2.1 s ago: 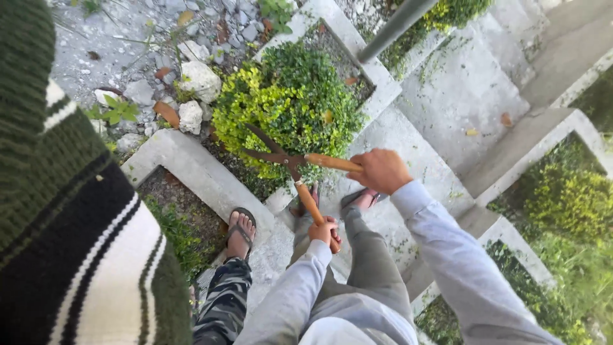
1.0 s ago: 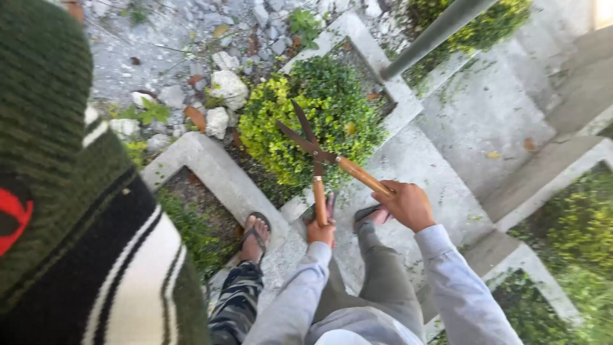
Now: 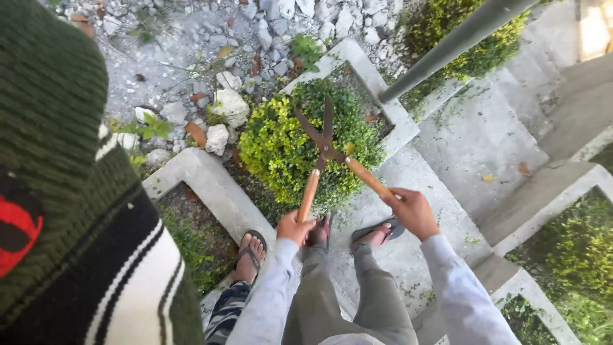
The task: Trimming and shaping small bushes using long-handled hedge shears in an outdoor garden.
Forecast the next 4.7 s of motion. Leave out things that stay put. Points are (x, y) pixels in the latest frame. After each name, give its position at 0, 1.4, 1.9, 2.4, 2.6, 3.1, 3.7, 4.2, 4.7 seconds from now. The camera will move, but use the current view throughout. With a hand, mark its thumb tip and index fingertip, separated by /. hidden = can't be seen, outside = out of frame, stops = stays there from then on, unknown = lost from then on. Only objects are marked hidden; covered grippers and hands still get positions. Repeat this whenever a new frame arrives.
wooden-handled hedge shears: (327, 151) (311, 187) (365, 221) (362, 208) (362, 202) (368, 209) (377, 227) (334, 207) (332, 202)
left hand: (315, 223)/(309, 218) (327, 262)/(328, 256) (437, 291)/(430, 292) (447, 252)/(445, 254) (452, 241)/(450, 243) (459, 245)/(457, 248) (379, 300)/(373, 295) (304, 227)/(309, 233) (307, 215)/(318, 217)
right hand: (383, 197)/(385, 192) (379, 218)/(371, 198) (427, 228)/(416, 213) (425, 219)/(414, 208) (425, 214)/(412, 201) (437, 223)/(424, 212) (450, 238)/(447, 233) (390, 205)/(394, 212) (380, 199)/(381, 208)

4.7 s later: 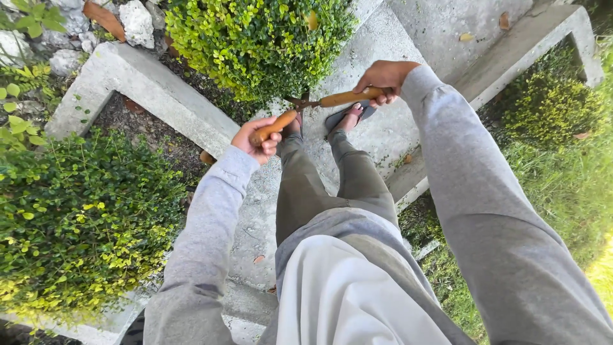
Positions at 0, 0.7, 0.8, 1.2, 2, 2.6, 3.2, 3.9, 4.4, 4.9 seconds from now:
wooden-handled hedge shears: (303, 103) (308, 105) (301, 104) (298, 113) (360, 100) (355, 84) (358, 56) (371, 25) (388, 46) (407, 57)
left hand: (276, 123)/(289, 122) (278, 128)/(295, 125) (271, 122)/(289, 121) (296, 115)/(297, 123) (314, 133)/(311, 135) (328, 119)/(325, 128) (334, 98)/(330, 108) (356, 92)/(360, 94) (361, 101)/(363, 111) (382, 78)/(377, 70)
right hand: (356, 93)/(358, 103) (360, 88)/(363, 98) (350, 85)/(353, 95) (307, 112)/(321, 122) (376, 111)/(390, 122) (381, 93)/(382, 101) (387, 51)/(384, 69) (401, 25)/(403, 23) (423, 57)/(417, 55) (457, 132)/(444, 122)

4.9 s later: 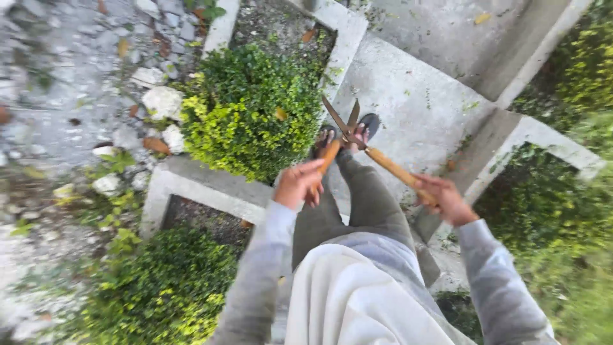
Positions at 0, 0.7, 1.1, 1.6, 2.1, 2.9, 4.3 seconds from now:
wooden-handled hedge shears: (348, 137) (331, 131) (331, 108) (326, 81) (323, 86) (320, 80) (290, 62)
left hand: (320, 172)/(321, 161) (342, 136)/(336, 141) (356, 157)/(356, 156) (308, 38)/(298, 47) (321, 105)/(319, 100) (357, 121)/(349, 118) (324, 59)/(322, 61)
right hand: (423, 184)/(412, 174) (357, 172)/(359, 166) (365, 167)/(361, 152) (371, 131)/(362, 130) (372, 136)/(366, 128) (360, 126)/(354, 124) (348, 85)/(343, 85)

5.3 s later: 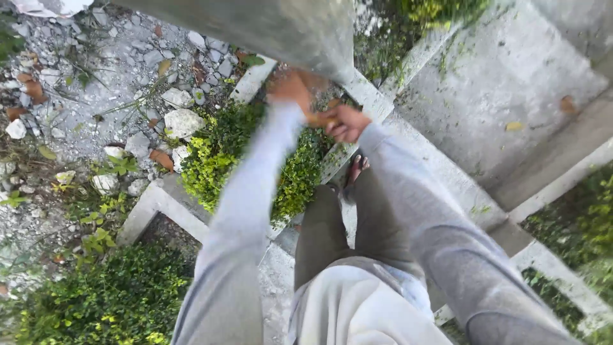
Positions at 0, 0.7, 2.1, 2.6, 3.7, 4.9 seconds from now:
wooden-handled hedge shears: (308, 115) (313, 149) (277, 118) (297, 117) (231, 282) (177, 274)
left hand: (316, 72)/(302, 82) (281, 85)/(276, 92) (277, 60)/(275, 76) (328, 114)/(318, 110) (249, 325)/(251, 318) (223, 300)/(226, 290)
right hand: (324, 112)/(325, 118) (385, 167)/(389, 171) (337, 130)/(335, 138) (324, 125)/(326, 131) outside/(280, 340) (176, 309)/(176, 290)

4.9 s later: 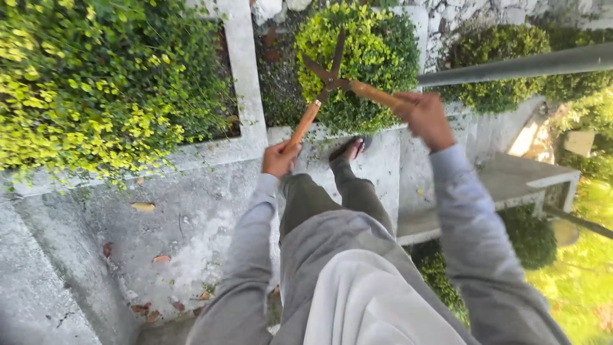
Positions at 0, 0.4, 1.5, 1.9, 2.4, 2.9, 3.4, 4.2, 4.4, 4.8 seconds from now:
wooden-handled hedge shears: (332, 83) (311, 46) (314, 75) (332, 108) (340, 126) (343, 168) (330, 145) (337, 154) (333, 141) (330, 131)
left hand: (301, 143)/(296, 139) (285, 111)/(283, 103) (307, 148)/(301, 143) (389, 182)/(385, 182) (393, 181)/(391, 184) (374, 211)/(372, 210) (312, 161)/(311, 163) (318, 164)/(314, 169) (312, 150)/(309, 155) (328, 145)/(326, 150)
right hand: (392, 102)/(390, 90) (348, 51)/(355, 57) (363, 96)/(360, 84) (380, 115)/(364, 105) (372, 142)/(359, 130) (387, 186)/(380, 175) (384, 161)/(381, 157) (377, 177)/(375, 172) (375, 166)/(373, 161) (349, 154)/(351, 151)

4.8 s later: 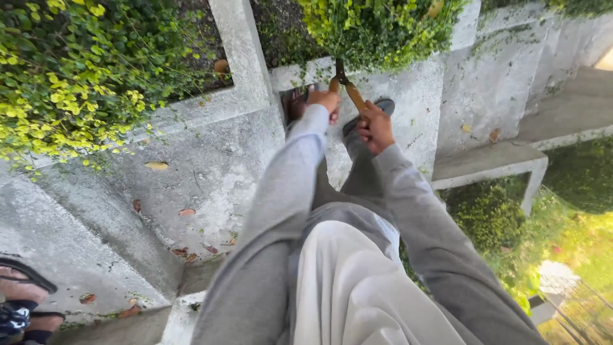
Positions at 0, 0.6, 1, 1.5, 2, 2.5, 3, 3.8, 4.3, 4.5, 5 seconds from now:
wooden-handled hedge shears: (341, 77) (356, 73) (368, 117) (348, 107) (383, 136) (441, 104) (435, 63) (437, 52) (454, 71) (457, 75) (425, 69)
left hand: (338, 96)/(335, 102) (353, 95)/(348, 99) (338, 132)/(335, 135) (322, 120)/(319, 122) (341, 177)/(335, 158) (443, 151)/(432, 158) (469, 100)/(461, 114) (507, 74)/(502, 91) (522, 81)/(513, 92) (529, 80)/(523, 89) (505, 82)/(503, 94)
right hand: (364, 107)/(369, 101) (386, 102)/(386, 97) (433, 154)/(429, 144) (400, 134)/(397, 124) (434, 170)/(429, 165) (547, 152)/(546, 127) (533, 89)/(535, 68) (561, 42)/(545, 27) (587, 71)/(569, 57) (566, 78)/(541, 69) (513, 88)/(494, 76)

